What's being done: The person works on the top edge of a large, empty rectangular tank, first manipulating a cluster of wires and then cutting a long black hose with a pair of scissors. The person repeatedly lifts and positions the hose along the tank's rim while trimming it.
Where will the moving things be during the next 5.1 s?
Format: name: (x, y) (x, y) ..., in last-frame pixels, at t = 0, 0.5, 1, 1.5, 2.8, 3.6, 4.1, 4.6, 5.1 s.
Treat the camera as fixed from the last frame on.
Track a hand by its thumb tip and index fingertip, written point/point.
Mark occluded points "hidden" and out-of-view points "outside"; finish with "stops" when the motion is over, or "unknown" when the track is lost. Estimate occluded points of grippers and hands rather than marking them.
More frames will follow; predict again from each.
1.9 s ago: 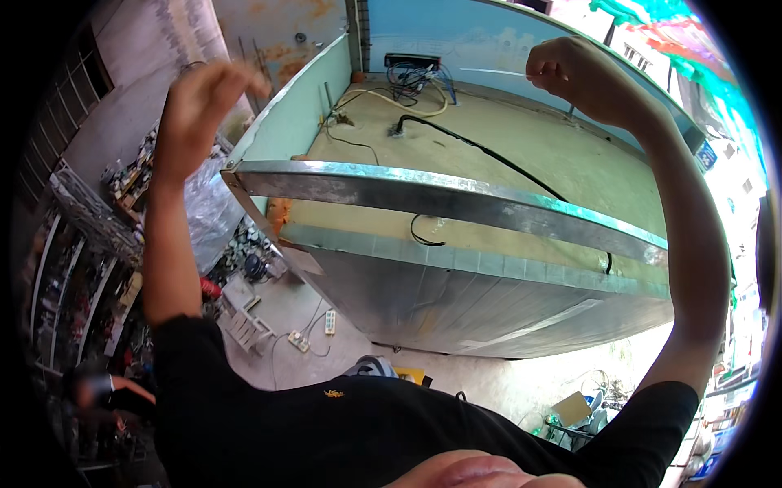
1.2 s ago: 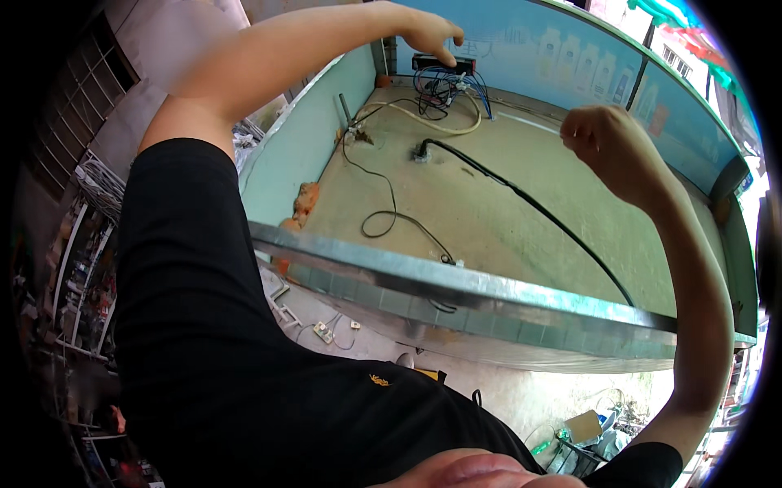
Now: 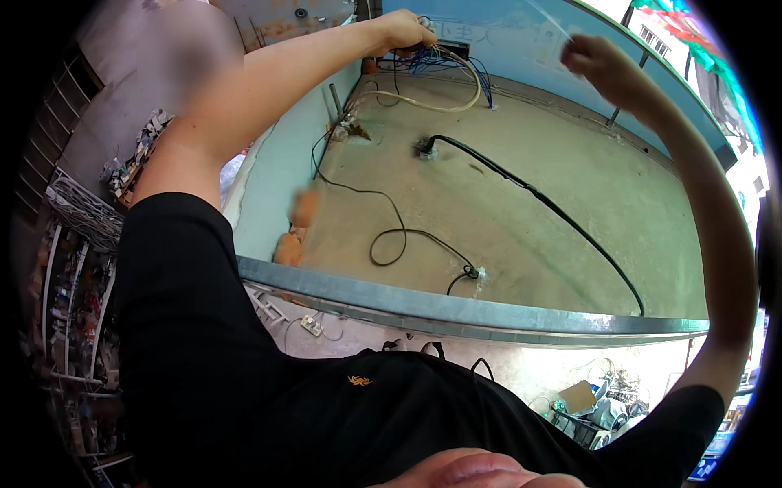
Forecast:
bundle of colored wires: (425, 59) (422, 46) (422, 50) (413, 47) (411, 59) (411, 62) (404, 60) (413, 65) (427, 60)
white zip tie: (549, 18) (430, 17) (429, 37) hidden hidden hidden hidden hidden hidden
left hand: (430, 42)/(431, 44) (429, 23)/(425, 27) (432, 29)/(433, 28) (424, 24)/(432, 29) (409, 41)/(406, 49) (427, 54)/(412, 65) (415, 47)/(411, 59) (434, 59)/(428, 69) (409, 78)/(399, 69)
right hand: (566, 58)/(569, 65) (431, 40)/(438, 31) (431, 83)/(441, 42) (410, 75)/(425, 18) (420, 75)/(427, 24) (421, 79)/(428, 31) (413, 80)/(416, 32) (425, 84)/(414, 46) (458, 29)/(462, 17)

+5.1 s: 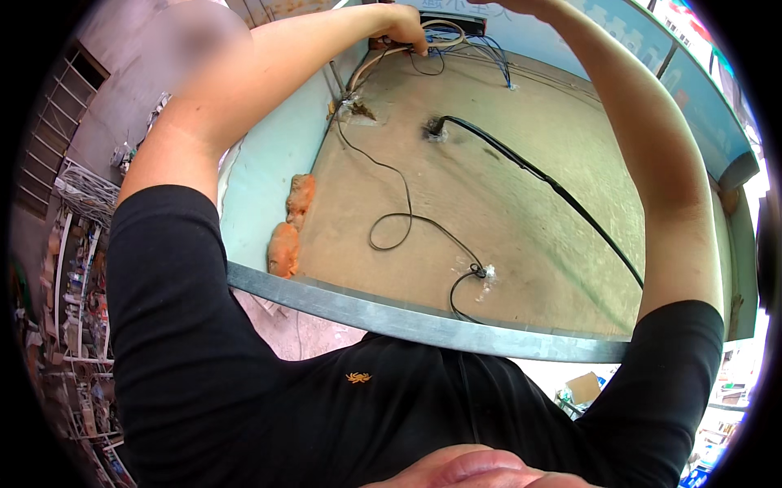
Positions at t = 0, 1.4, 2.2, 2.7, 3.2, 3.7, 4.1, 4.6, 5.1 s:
bundle of colored wires: (437, 35) (425, 31) (431, 32) (451, 30) (432, 40) (421, 45) (415, 39) (419, 37) (427, 41)
left hand: (418, 54)/(408, 44) (420, 12)/(421, 28) (417, 24)/(421, 33) (416, 20)/(408, 32) (415, 58)/(408, 60) (409, 37)/(406, 43) (450, 15)/(432, 53) (464, 12)/(442, 52) (445, 46)/(435, 57)
right hand: (471, 3)/outside (419, 54)/(425, 26) (419, 35)/(434, 35) (445, 26)/(462, 31) (429, 45)/(448, 41) (425, 64)/(436, 55) (421, 53)/(426, 47) (446, 51)/(421, 42) (457, 36)/(434, 17)

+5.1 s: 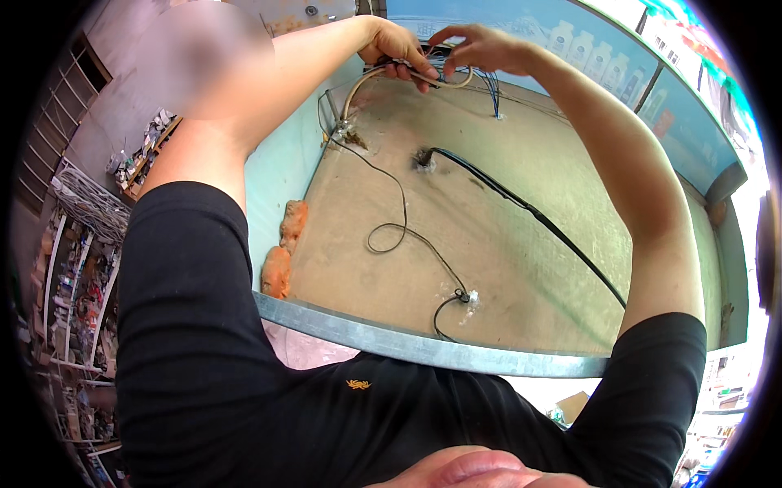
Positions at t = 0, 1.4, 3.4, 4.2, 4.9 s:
white zip tie: hidden (431, 40) (414, 75) (431, 61) hidden
left hand: (438, 76)/(429, 86) (426, 87)/(421, 90) (420, 71)/(417, 76) (416, 77)/(409, 78) (421, 59)/(423, 70)
right hand: (450, 66)/(429, 47) (421, 62)/(421, 50) (414, 78)/(413, 97) (435, 57)/(440, 56) (436, 64)/(439, 60)

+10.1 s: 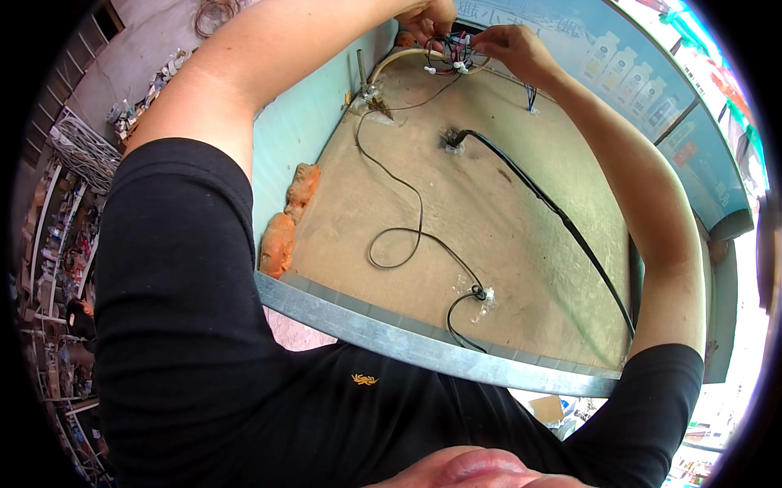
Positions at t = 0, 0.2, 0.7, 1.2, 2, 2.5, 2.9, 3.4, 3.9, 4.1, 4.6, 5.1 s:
bundle of colored wires: (452, 52) (452, 54) (455, 57) (456, 47) (471, 54) (467, 51) (475, 58) (468, 58) (469, 57) (471, 55) (467, 60) (479, 70)
left hand: (442, 41)/(439, 44) (433, 43)/(430, 48) (440, 34)/(434, 36) (456, 29)/(446, 25) (462, 47)/(455, 43) (463, 46)/(463, 38) (472, 45)/(475, 41) (472, 47)/(473, 45) (476, 46)/(473, 46) (480, 46)/(474, 46) (475, 51)/(467, 53) (491, 74)/(475, 53)
right hand: (477, 47)/(476, 42) (477, 54)/(473, 46) (474, 53)/(473, 48) (472, 42)/(470, 36) (480, 40)/(479, 35) (481, 40)/(480, 38) (482, 43)/(486, 40) (481, 44)/(485, 43) (483, 45)/(483, 40) (482, 43)/(482, 36) (496, 45)/(494, 36) (481, 52)/(483, 49)

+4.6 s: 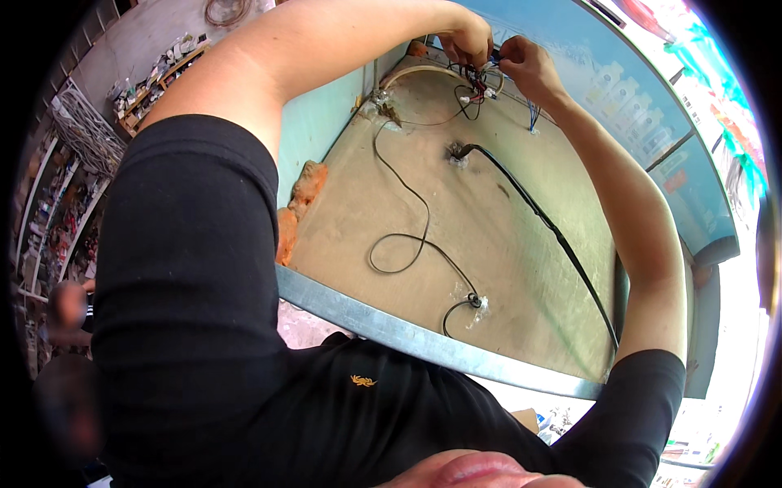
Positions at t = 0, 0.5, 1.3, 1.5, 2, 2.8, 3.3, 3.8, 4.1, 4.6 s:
bundle of colored wires: (478, 76) (492, 87) (463, 61) (460, 61) (459, 64) (471, 78) (481, 82) (500, 94) stops
left hand: (482, 66)/(474, 68) (496, 91)/(482, 69) (439, 54)/(427, 60) (445, 62)/(431, 63) (447, 66)/(436, 72) (457, 72)/(443, 75) (473, 73)/(444, 60) (477, 4)/outside outside (264, 325)/(306, 219)
right hand: (504, 63)/(503, 53) (489, 68)/(491, 66) (480, 73)/(479, 73) (471, 83)/(470, 83) (488, 72)/(488, 72) (495, 46)/(505, 50) (600, 6)/outside (721, 339)/(730, 303) (661, 418)/(659, 403) (639, 351)/(644, 350)

